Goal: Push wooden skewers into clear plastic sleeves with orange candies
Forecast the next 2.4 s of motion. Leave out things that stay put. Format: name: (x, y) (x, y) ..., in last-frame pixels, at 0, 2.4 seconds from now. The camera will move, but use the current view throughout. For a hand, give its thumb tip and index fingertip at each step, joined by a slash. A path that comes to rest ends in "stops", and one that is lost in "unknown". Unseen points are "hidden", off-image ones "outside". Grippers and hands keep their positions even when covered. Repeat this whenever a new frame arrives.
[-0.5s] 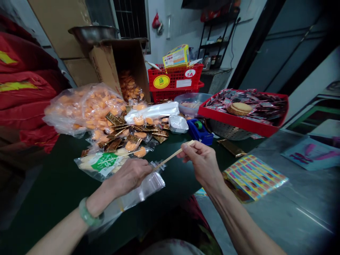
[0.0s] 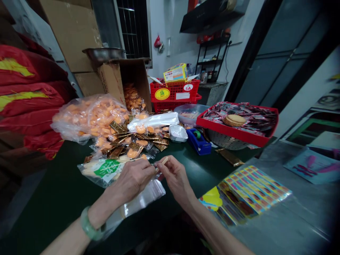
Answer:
right hand: (158, 163)/(160, 168) (235, 180)/(228, 169)

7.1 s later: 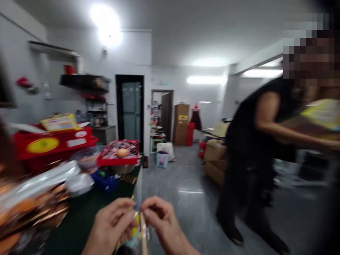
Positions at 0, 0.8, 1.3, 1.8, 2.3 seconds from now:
wooden skewers: (144, 239) (129, 234) (125, 232) (119, 231) (119, 233)
clear plastic sleeve: (138, 239) (124, 237) (120, 235) (114, 233) (114, 232)
left hand: (133, 214)/(131, 210) (121, 206)/(126, 209) (121, 202)/(120, 208) (121, 203)/(114, 194) (109, 193)/(113, 202)
right hand: (139, 213)/(137, 214) (130, 199)/(129, 202) (126, 199)/(124, 202) (128, 195)/(123, 195) (120, 201)/(128, 208)

